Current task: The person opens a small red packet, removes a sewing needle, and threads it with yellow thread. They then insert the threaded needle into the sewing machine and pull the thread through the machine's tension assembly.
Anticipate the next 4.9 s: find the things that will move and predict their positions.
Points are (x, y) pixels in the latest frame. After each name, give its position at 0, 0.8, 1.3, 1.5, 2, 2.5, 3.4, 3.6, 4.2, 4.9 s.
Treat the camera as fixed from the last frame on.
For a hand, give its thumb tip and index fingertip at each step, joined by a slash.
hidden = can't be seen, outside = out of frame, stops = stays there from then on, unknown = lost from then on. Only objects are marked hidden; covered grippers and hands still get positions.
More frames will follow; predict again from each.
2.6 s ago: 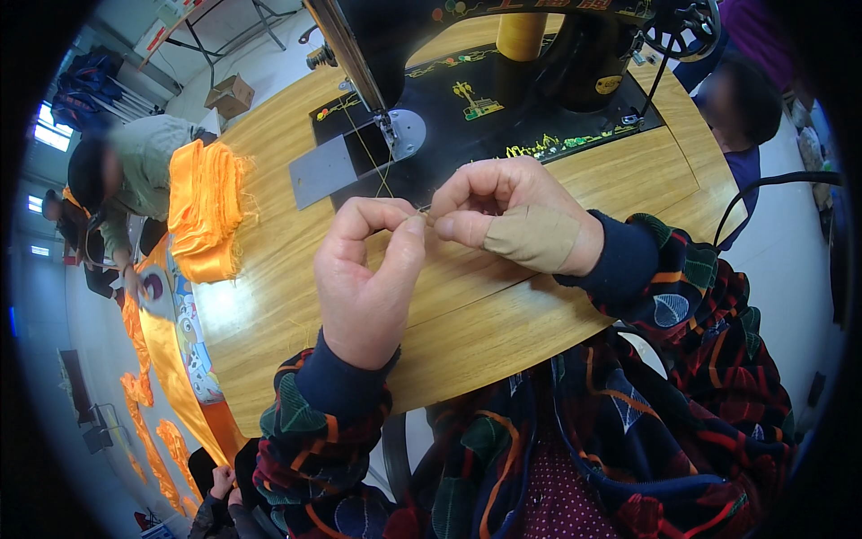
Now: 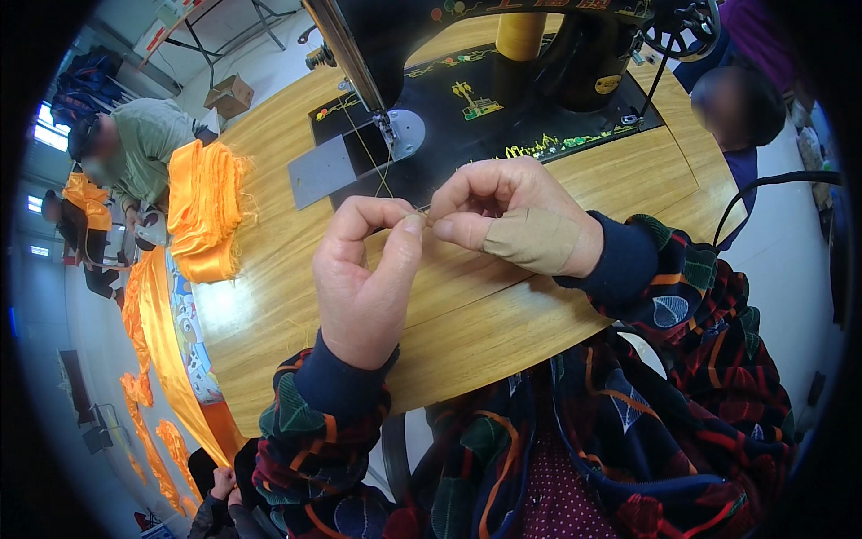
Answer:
sewing needle: (426, 210) (426, 209) (426, 209) (426, 209) (426, 182) (425, 196) (434, 180) (431, 194) (424, 206) (424, 205)
left hand: (411, 225)/(409, 223) (415, 225)/(412, 222) (416, 225)/(414, 222) (416, 224)/(414, 221) (419, 231)/(416, 224) (429, 231)/(425, 229) (415, 227)/(409, 224) stops
right hand: (442, 229)/(436, 224) (443, 229)/(438, 224) (442, 228)/(436, 223) (443, 229)/(435, 224) (448, 207)/(437, 200) (446, 208)/(445, 207) (449, 203)/(440, 198) (444, 212)/(436, 207) (441, 222)/(430, 217) (442, 225)/(429, 219)

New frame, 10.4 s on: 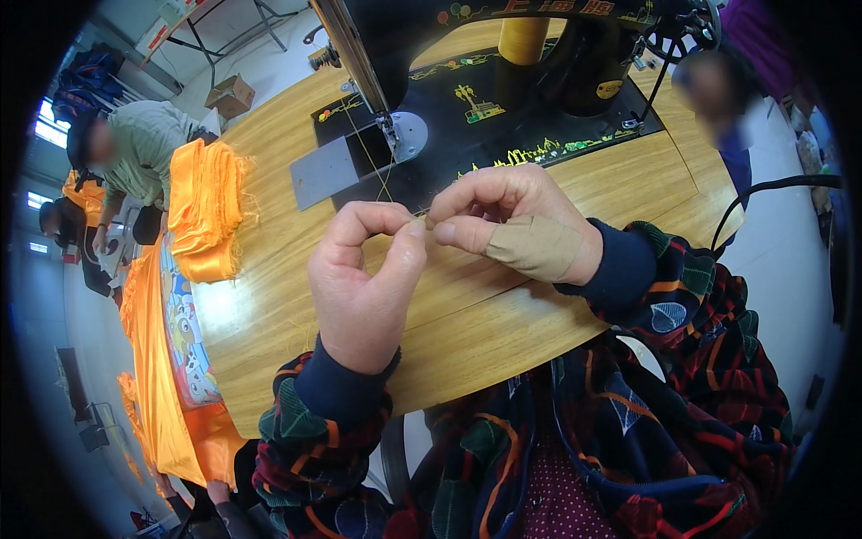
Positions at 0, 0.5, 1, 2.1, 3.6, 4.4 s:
sewing needle: (426, 216) (427, 215) (426, 215) (425, 216) (441, 179) (426, 212)
right hand: (443, 233)/(435, 228) (445, 234)/(436, 226) (446, 233)/(434, 228) (445, 235)/(433, 229) (457, 196)/(454, 198) (447, 224)/(435, 219)

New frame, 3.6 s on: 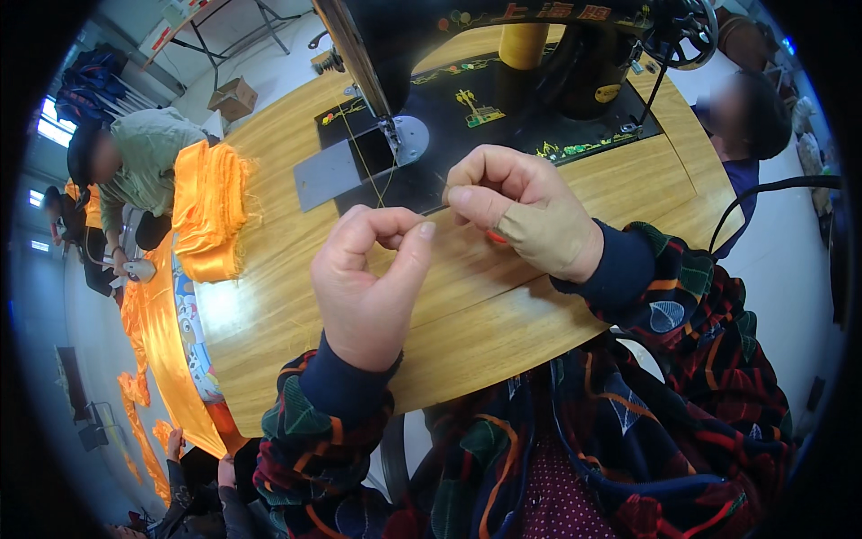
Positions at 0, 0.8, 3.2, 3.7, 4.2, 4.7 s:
sewing needle: (442, 182) (427, 213) stops
right hand: (457, 198)/(454, 200) (447, 226)/(436, 221) (454, 231)/(434, 224) (454, 231)/(434, 225) unknown

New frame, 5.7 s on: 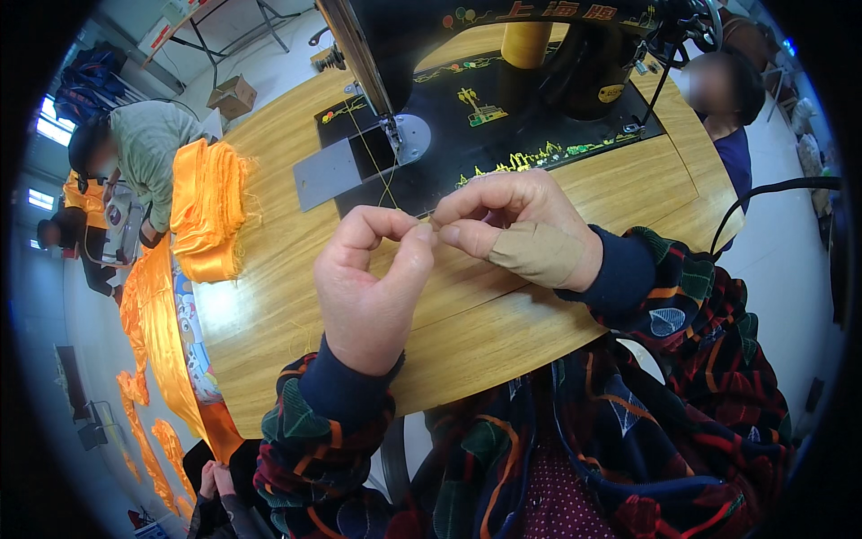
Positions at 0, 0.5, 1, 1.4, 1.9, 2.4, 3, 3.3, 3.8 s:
sewing needle: (431, 220) (431, 220) (431, 220) (452, 197) (493, 188) (497, 193) (473, 194) (457, 186) (447, 196)
yellow thread: hidden hidden (387, 187) (377, 187) (357, 168) (365, 172) (380, 163) (403, 160) (402, 167)

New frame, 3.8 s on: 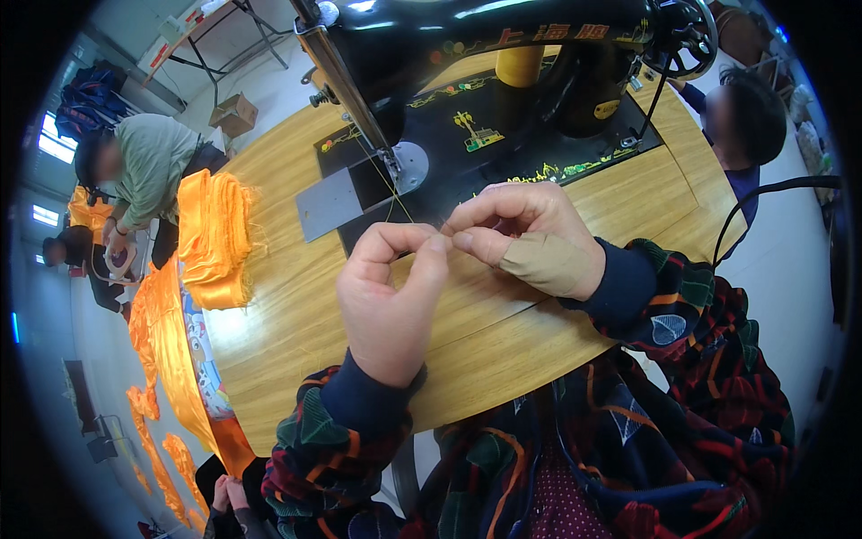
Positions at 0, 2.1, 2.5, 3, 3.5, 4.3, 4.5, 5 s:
sewing needle: (446, 229) (443, 231) (444, 232) (444, 232) (449, 235) (454, 238) (460, 254) (437, 232)
right hand: (472, 239)/(451, 236) (473, 245)/(453, 239) (472, 245)/(454, 240) (472, 245)/(454, 239) (471, 247)/(459, 238) (465, 244)/(463, 226) (466, 232)/(453, 214) (467, 224)/(465, 217)

